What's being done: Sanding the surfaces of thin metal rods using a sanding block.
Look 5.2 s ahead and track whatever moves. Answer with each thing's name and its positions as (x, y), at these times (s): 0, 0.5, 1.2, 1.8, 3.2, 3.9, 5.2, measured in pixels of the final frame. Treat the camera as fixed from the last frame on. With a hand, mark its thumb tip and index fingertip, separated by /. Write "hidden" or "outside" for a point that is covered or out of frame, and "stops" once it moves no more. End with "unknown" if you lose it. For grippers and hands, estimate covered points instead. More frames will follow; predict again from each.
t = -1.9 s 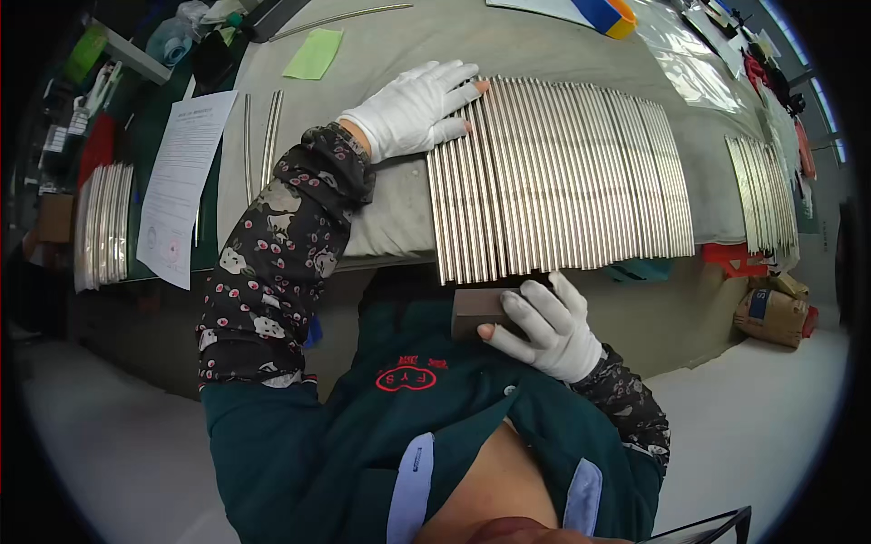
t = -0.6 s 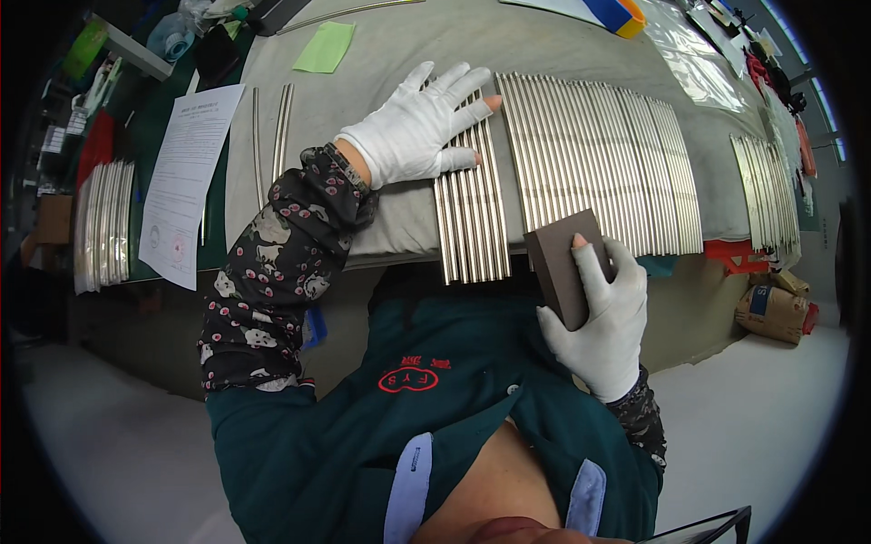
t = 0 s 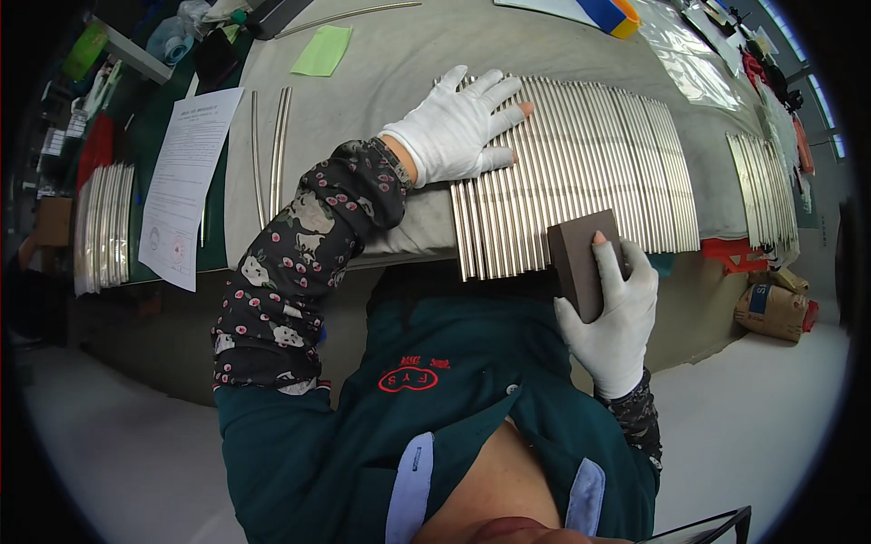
dark brown sanding block: (585, 261) (578, 260) (603, 253) (611, 247) (655, 188) (632, 193) (611, 222)
single thin metal rod: hidden hidden (450, 178) (449, 169) (497, 132) stops
left hand: (511, 159)/(523, 104) (507, 155)/(520, 99) (456, 252)/(463, 232) (453, 250)/(465, 233) (549, 195)/(543, 178) (552, 198)/(543, 181) (539, 203)/(540, 179)
right hand: (566, 303)/(598, 234) (560, 302)/(592, 233) (581, 293)/(621, 225) (590, 285)/(630, 220) (650, 219)/(663, 177) (623, 228)/(633, 183) (604, 262)/(613, 211)

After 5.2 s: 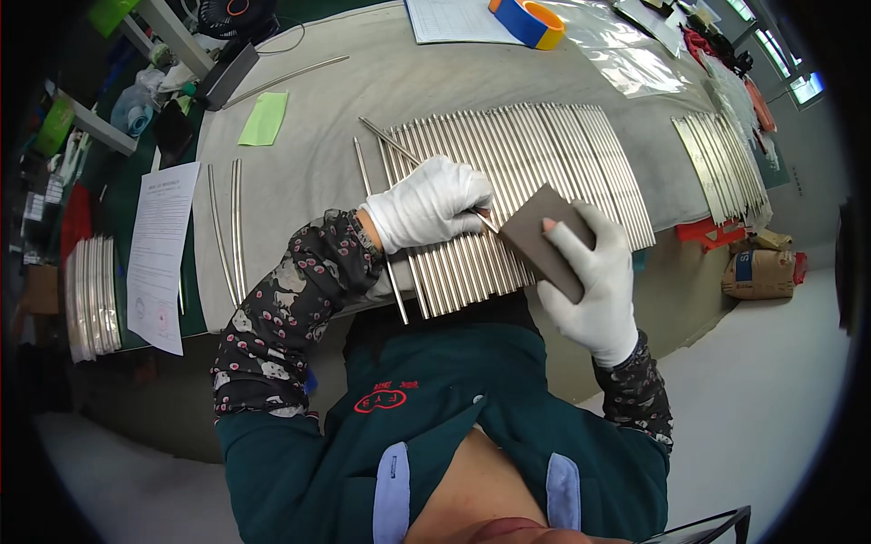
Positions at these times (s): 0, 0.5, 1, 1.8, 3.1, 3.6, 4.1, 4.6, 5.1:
dark brown sanding block: (547, 239) (581, 213) (601, 227) (578, 271) (546, 280) (543, 279) (534, 265) (542, 287) (535, 251)
single thin metal rod: (433, 175) (432, 175) (425, 179) (388, 210) stops
left hand: (480, 233)/(475, 211) (481, 233)/(477, 212) (468, 239)/(468, 217) (465, 242)/(484, 182) (477, 250)/(491, 182) (470, 246)/(488, 183) (465, 248)/(485, 183) (467, 243)/(480, 185) (476, 247)/(499, 178)
right hand: (549, 279)/(546, 229) (575, 246)/(580, 194) (594, 259)/(609, 210) (566, 307)/(584, 256) (533, 309)/(547, 259) (533, 316)/(543, 265) (523, 297)/(537, 247) (534, 322)/(542, 271) (525, 287)/(537, 235)

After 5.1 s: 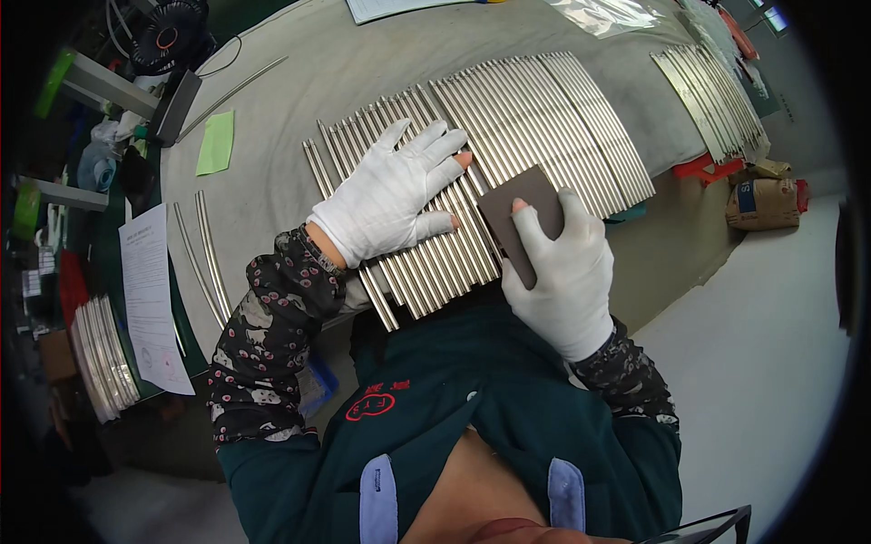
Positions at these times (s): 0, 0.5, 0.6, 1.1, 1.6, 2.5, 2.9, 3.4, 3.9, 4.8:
dark brown sanding block: (523, 222) (531, 237) (523, 225) (584, 281) (595, 280) (549, 297) (552, 302) (600, 236) (628, 231) (650, 220)
right hand: (518, 261)/(521, 206) (526, 273)/(528, 218) (527, 273)/(527, 214) (580, 320)/(587, 266) (586, 317)/(602, 264) (545, 335)/(551, 282) (549, 341)/(552, 290) (591, 267)/(603, 218) (617, 261)/(637, 210) (636, 249)/(660, 202)

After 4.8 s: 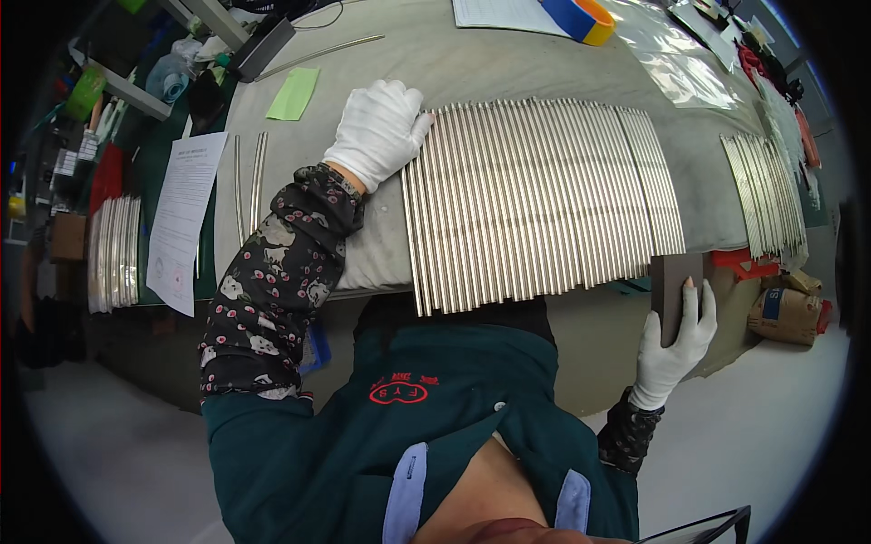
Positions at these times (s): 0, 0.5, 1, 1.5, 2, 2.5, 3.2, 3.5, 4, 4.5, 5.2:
dark brown sanding block: (676, 294) (691, 300) (703, 283) (708, 304) (708, 299) (697, 300) (671, 302) (665, 297) (659, 264) (661, 309) (690, 310)
large bunch of thin metal rods: (498, 204) (491, 210) (479, 210) (508, 214) (511, 210) (504, 216) (489, 218) stops
smaller batch of thin metal rods: (633, 188) (633, 188) (633, 188) (633, 188) (635, 196) (634, 201) (629, 204) (629, 203) (630, 200) (630, 206) (628, 207)
left hand: (426, 117)/(406, 112) (527, 230)/(558, 179) (451, 240)/(499, 180) (565, 224)/(602, 181) (626, 227)/(659, 181) (592, 229)/(625, 175) (606, 227)/(637, 186) (611, 229)/(637, 185) (606, 232)/(635, 182) (599, 227)/(635, 182) (604, 210)/(629, 163)
right hand: (655, 318)/(690, 279) (669, 323)/(707, 290) (679, 302)/(716, 273) (683, 321)/(720, 295) (683, 317)/(720, 290) (673, 321)/(710, 291) (646, 329)/(680, 294) (642, 327)/(673, 288) (639, 302)/(667, 261) (641, 337)/(668, 303) (668, 338)/(699, 305)

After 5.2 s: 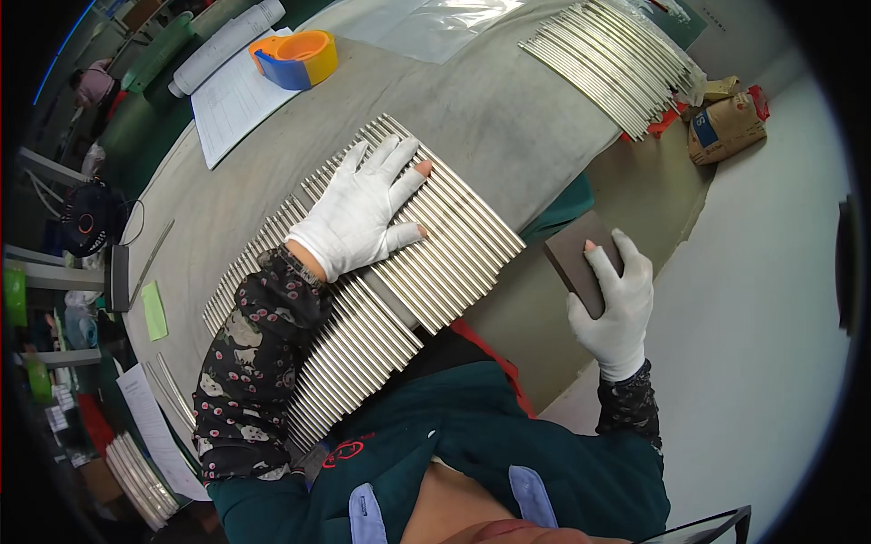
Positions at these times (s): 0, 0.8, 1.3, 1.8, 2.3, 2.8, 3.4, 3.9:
dark brown sanding block: (582, 260) (544, 231) (516, 116) (498, 145) stops
large bunch of thin metal rods: (329, 316) (329, 316) (332, 306) (319, 308) (310, 322) (293, 340) (285, 343) (295, 371)
smaller batch of thin metal rods: (438, 218) (440, 216) (428, 218) (400, 221) (388, 231) (342, 251) stops
left hand: (424, 231)/(424, 163) (430, 194)/(431, 136) (412, 216)/(407, 151) (396, 343)/(391, 258) (414, 326)/(410, 250) (301, 407)/(286, 345) (257, 307)/(221, 279) (274, 317)/(236, 289)
right hand: (581, 294)/(590, 247) (547, 266)/(546, 215) (514, 157)/(519, 99) (442, 290)/(416, 221) (457, 265)/(433, 194) (378, 377)/(323, 320) (269, 301)/(244, 239) (282, 313)/(252, 256)

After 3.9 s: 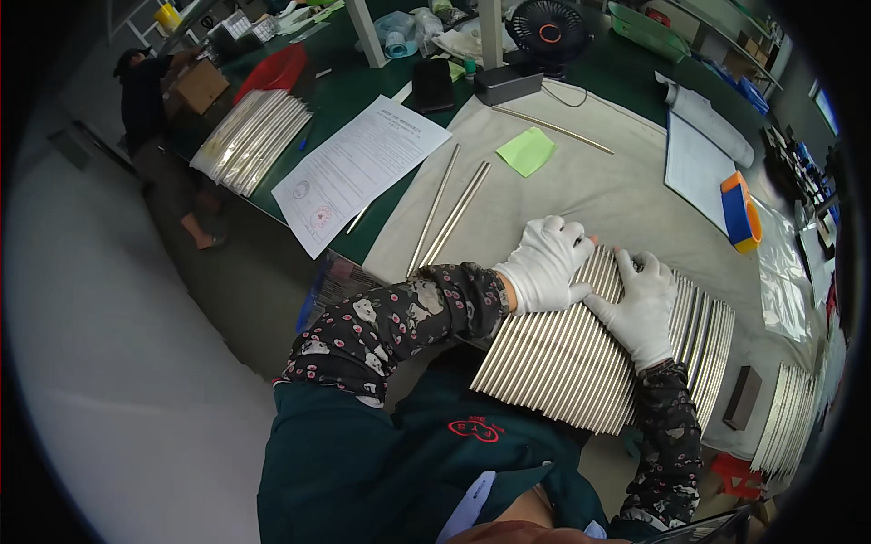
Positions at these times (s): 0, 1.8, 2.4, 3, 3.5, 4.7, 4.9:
three thin metal rods: (448, 214) (448, 214) (448, 214) (446, 216) (379, 187) hidden hidden
white printed sheet with red stamps: (357, 169) (369, 47) (434, 74) (430, 80) stops
left hand: (580, 291)/(584, 242) (329, 77)/(323, 78) (433, 84)/(421, 74) (452, 242)/(450, 192) (388, 197)/(381, 165) (443, 356)/(526, 320) (502, 361)/(542, 366)
right hand: (589, 299)/(622, 253) (600, 305)/(629, 259) (598, 315)/(631, 271) (598, 297)/(624, 255) (600, 297)/(625, 257) (637, 431)/(631, 434) (585, 426)/(569, 414)

